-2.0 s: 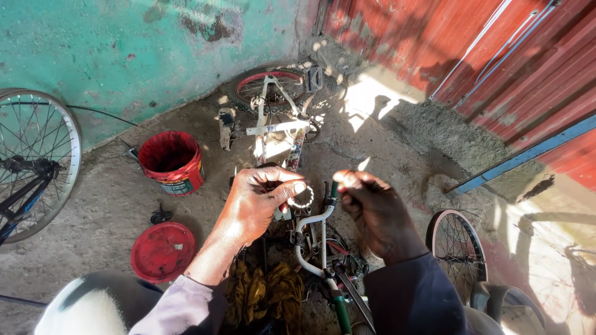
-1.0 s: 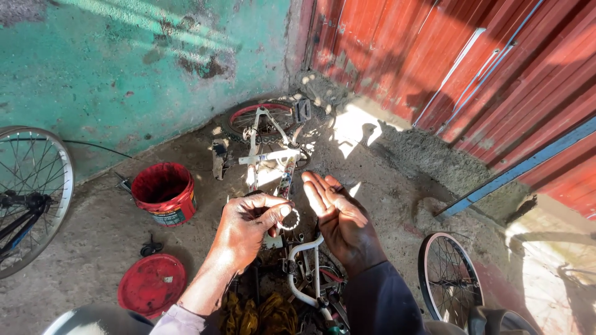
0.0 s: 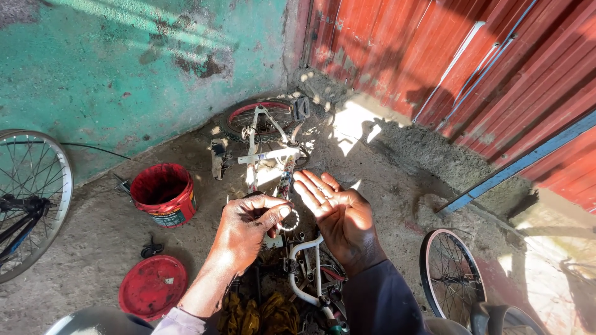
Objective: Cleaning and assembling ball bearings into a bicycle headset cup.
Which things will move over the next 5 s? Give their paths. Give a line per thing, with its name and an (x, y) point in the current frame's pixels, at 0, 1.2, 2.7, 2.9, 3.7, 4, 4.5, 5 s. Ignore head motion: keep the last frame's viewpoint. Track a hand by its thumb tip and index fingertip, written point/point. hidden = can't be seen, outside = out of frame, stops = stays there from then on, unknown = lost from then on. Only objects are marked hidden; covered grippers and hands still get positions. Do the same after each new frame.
metal bearing retainer ring: (288, 220) (286, 215) (285, 219) (285, 219) (247, 205) (271, 198) (280, 193) (278, 199)
left hand: (285, 209)/(288, 207) (283, 205)/(285, 206) (281, 212)/(284, 209) (280, 212)/(284, 209) (239, 187)/(244, 183) (260, 195)/(264, 192) (279, 180)/(282, 178) (273, 194)/(277, 189)
right hand: (331, 197)/(326, 179) (322, 199)/(315, 186) (308, 218)/(301, 210) (308, 220)/(303, 209) (307, 221)/(302, 210) (310, 216)/(306, 206) (297, 194)/(291, 193) (289, 198)/(281, 200)

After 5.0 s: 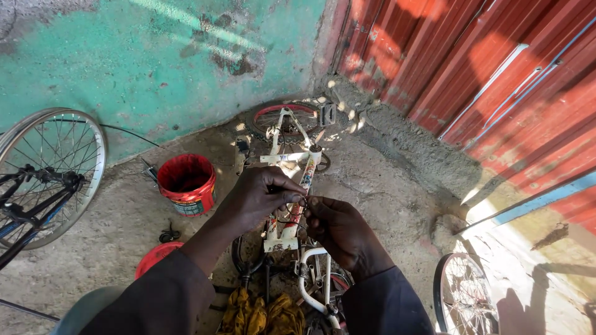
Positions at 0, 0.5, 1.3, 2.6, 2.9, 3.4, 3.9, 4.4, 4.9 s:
metal bearing retainer ring: (301, 200) (301, 204) (316, 218) (319, 218) (319, 217) (319, 217) (319, 221) stops
left hand: (298, 195)/(301, 190) (300, 197)/(303, 192) (313, 208)/(318, 204) (317, 208)/(322, 207) (315, 208)/(320, 206) (314, 208)/(319, 208) (316, 211)/(322, 210) (316, 209)/(319, 205) (320, 216)/(322, 213)
right hand: (312, 200)/(304, 202) (312, 201)/(308, 208) (328, 216)/(322, 220) (331, 221)/(326, 222) (331, 221)/(326, 222) (334, 218)/(328, 220) (332, 221)/(326, 223) (335, 217)/(329, 218) (332, 216)/(328, 228)

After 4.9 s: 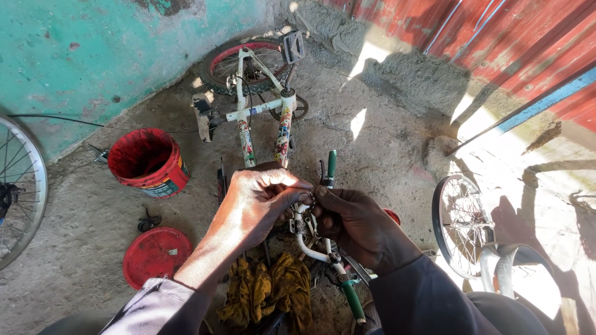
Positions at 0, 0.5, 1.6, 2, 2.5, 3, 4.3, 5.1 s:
metal bearing retainer ring: (304, 199) (304, 203) (302, 201) (301, 200) (298, 194) (298, 193) (294, 189) (294, 189)
left hand: (303, 191)/(305, 186) (306, 198)/(306, 194) (301, 190)/(303, 188) (297, 192)/(299, 192) (294, 188)/(299, 182) (291, 182)/(297, 186) (288, 179)/(292, 181) (289, 179)/(292, 179)
right hand: (318, 187)/(315, 201) (317, 197)/(313, 206) (312, 200)/(311, 205) (312, 197)/(308, 204) (319, 193)/(307, 196) (320, 193)/(306, 196) (328, 199)/(326, 184) (321, 190)/(304, 191)

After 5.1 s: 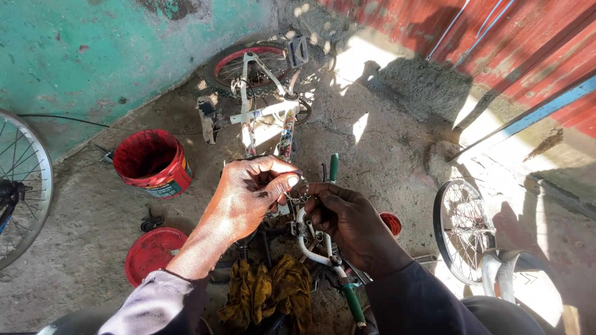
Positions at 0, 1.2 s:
right hand: (324, 189)/(307, 190) (326, 185)/(321, 182)

